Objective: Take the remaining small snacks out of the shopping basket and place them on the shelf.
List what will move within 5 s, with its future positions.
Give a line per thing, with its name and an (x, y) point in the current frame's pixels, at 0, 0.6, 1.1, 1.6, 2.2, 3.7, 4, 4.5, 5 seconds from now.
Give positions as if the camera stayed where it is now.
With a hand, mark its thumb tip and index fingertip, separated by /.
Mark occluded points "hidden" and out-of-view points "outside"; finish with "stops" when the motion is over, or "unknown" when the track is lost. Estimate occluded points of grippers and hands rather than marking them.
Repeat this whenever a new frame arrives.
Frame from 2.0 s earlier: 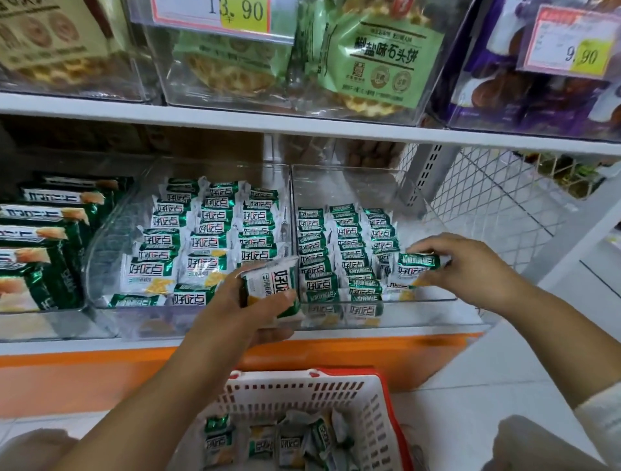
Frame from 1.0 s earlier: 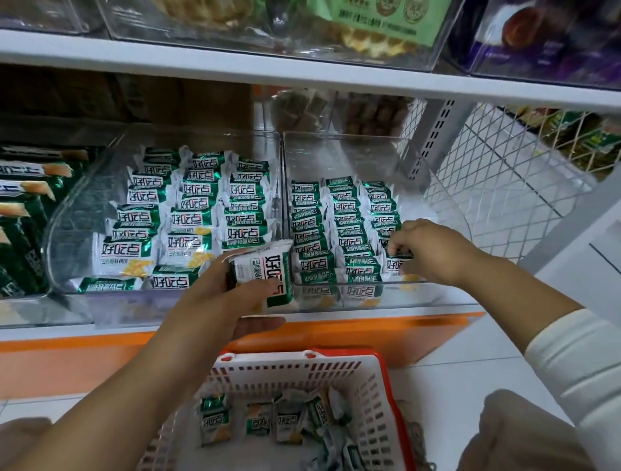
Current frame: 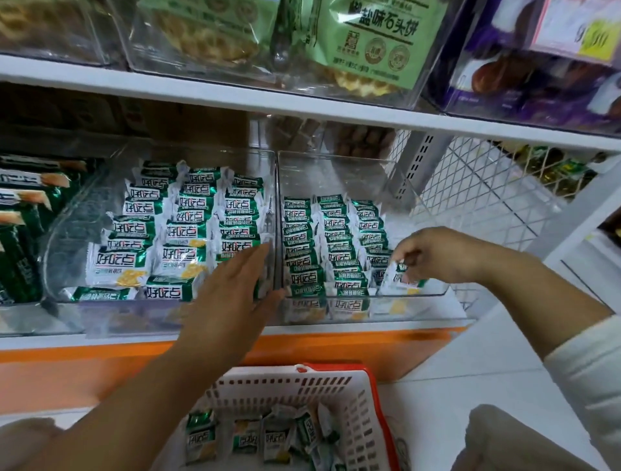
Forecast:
green and white cracker packet: (402, 276) (391, 280) (392, 283) (390, 283) (390, 282) (386, 266) stops
left hand: (282, 284)/(269, 234) (283, 284)/(269, 235) (284, 286)/(269, 237) (283, 286)/(268, 237) (283, 287)/(269, 239) outside/(217, 463) outside outside (253, 441)/(259, 447)
right hand: (401, 278)/(389, 264) (398, 296)/(379, 275) (393, 301)/(376, 278) (395, 305)/(381, 277) (390, 278)/(383, 268) outside/(320, 452) outside outside outside/(280, 438)

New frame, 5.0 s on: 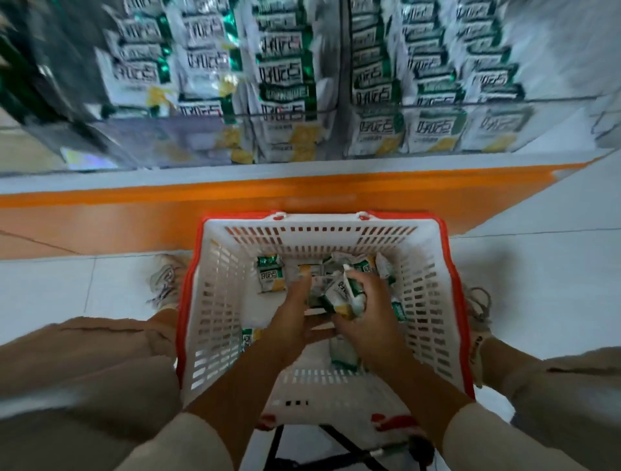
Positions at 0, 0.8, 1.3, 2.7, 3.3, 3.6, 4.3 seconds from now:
green and white cracker packet: (347, 294) (458, 49) outside outside stops
green and white cracker packet: hidden (344, 89) (278, 7) outside outside outside outside
green and white cracker packet: hidden (301, 70) outside outside outside outside (361, 2)
left hand: (318, 273)/(323, 280) (411, 78)/(318, 36) outside outside outside outside outside
right hand: (334, 314)/(344, 272) (414, 77)/(447, 29) outside outside outside outside outside

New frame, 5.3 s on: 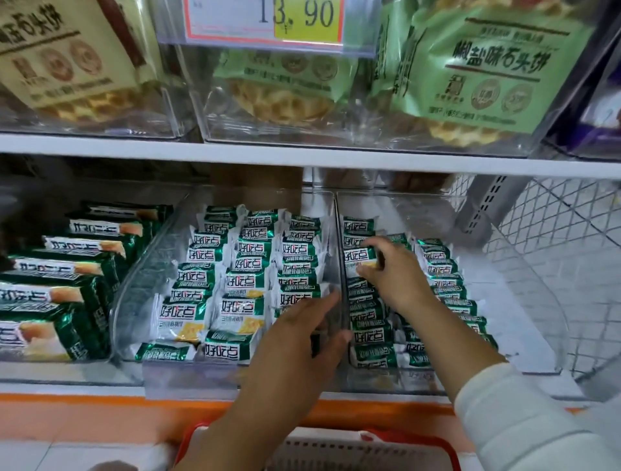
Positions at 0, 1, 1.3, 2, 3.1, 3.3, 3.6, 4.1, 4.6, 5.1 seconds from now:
green and white cracker packet: hidden hidden hidden hidden (357, 455) (384, 430) (423, 372) (364, 321) (375, 326) (367, 323)
green and white cracker packet: hidden hidden hidden hidden outside outside (347, 418) (305, 341) stops
green and white cracker packet: hidden hidden hidden hidden outside (283, 460) (295, 371) (276, 308) (265, 306) (283, 298)
left hand: (348, 323)/(340, 275) outside outside outside outside/(282, 444) outside/(296, 415) (366, 439)/(301, 314) (318, 328)/(266, 269) (319, 328)/(256, 259) (330, 318)/(269, 262)
right hand: (356, 266)/(359, 242) outside outside outside outside/(350, 465) outside/(380, 433) (437, 412)/(438, 367) (383, 320)/(384, 297) (378, 323)/(373, 320) (355, 342)/(360, 309)

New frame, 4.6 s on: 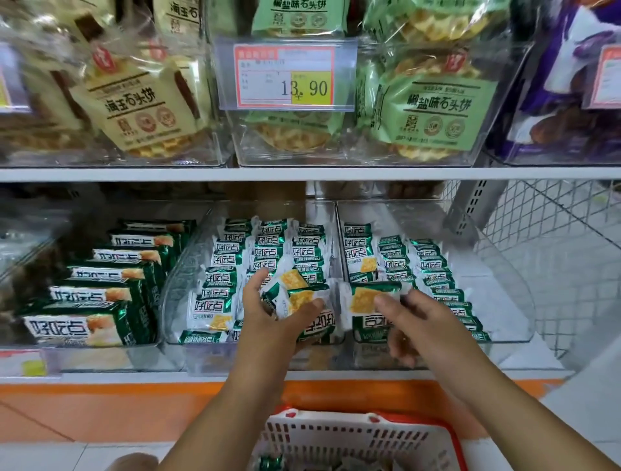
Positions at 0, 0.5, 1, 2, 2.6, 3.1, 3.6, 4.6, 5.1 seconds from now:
green and white cracker packet: (375, 310) (368, 309) (400, 261) (364, 268) stops
green and white cracker packet: (310, 311) (313, 315) (297, 297) (306, 293) (360, 311) (388, 270) (365, 281) stops
green and white cracker packet: (285, 286) (298, 283) (279, 272) (288, 267) (308, 288) (282, 274) (284, 276) (410, 278) (369, 297)
left hand: (328, 298)/(276, 254) (336, 296)/(285, 258) (316, 288)/(268, 243) (327, 277)/(275, 237) (335, 298)/(306, 269) (294, 277)/(276, 253) (288, 278)/(276, 249) (350, 318)/(342, 283) (351, 321)/(344, 278)
right hand: (373, 297)/(370, 297) (356, 314)/(360, 292) (395, 269)/(400, 247) (365, 259)/(373, 234) (375, 308)/(371, 285) (389, 279)/(391, 258) (366, 282)/(359, 266) (409, 277)/(427, 269) (368, 298)/(385, 285)

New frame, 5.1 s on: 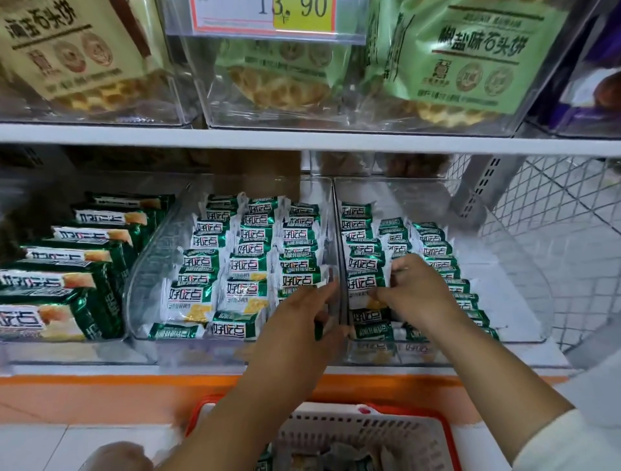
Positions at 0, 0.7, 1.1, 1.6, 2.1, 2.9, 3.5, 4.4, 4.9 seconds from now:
green and white cracker packet: hidden hidden hidden hidden outside outside (401, 452) (355, 379) (377, 391)
green and white cracker packet: hidden hidden hidden hidden hidden hidden hidden (297, 322) (273, 328)
green and white cracker packet: hidden hidden hidden hidden hidden outside (317, 407) (293, 356) (282, 369)
left hand: (346, 317)/(340, 268) (276, 408)/(293, 395) outside outside/(243, 469) outside outside/(303, 470) (329, 421)/(315, 374) (339, 369)/(332, 342) (313, 348)/(305, 333)
right hand: (366, 288)/(385, 274) (392, 324)/(391, 303) outside/(364, 457) outside/(355, 467) outside outside/(327, 455) (382, 450)/(387, 395) (364, 355)/(358, 321) (374, 370)/(372, 346)

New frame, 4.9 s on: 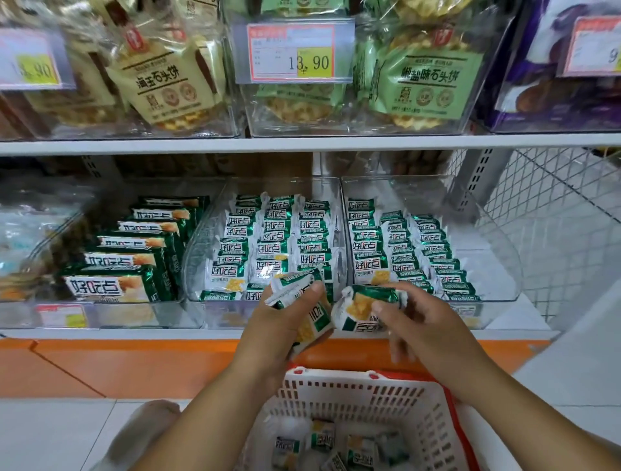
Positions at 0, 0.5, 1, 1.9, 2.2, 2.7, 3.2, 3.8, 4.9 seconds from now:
green and white cracker packet: (370, 309) (366, 308) (374, 301) (391, 203) (390, 197) stops
green and white cracker packet: (296, 282) (316, 278) (329, 268) (317, 221) (328, 231) (387, 219) (395, 215) (402, 217) (391, 210)
green and white cracker packet: (304, 311) (309, 297) (323, 285) (311, 238) (313, 248) (326, 257) (317, 243) (313, 245) (421, 215)
left hand: (326, 289)/(320, 291) (352, 299)/(338, 279) (365, 294)/(343, 260) (335, 232)/(319, 215) (339, 233)/(312, 245) (350, 241)/(340, 246) (324, 240)/(319, 238) (320, 239)/(315, 244) (359, 266)/(341, 225)
right hand: (369, 302)/(368, 288) (361, 321)/(356, 304) (366, 302)/(374, 275) (391, 206)/(395, 193) (398, 196)/(407, 184) (389, 219)/(391, 215) (396, 213)/(409, 202) (401, 217)/(405, 202) (426, 217)/(426, 198)

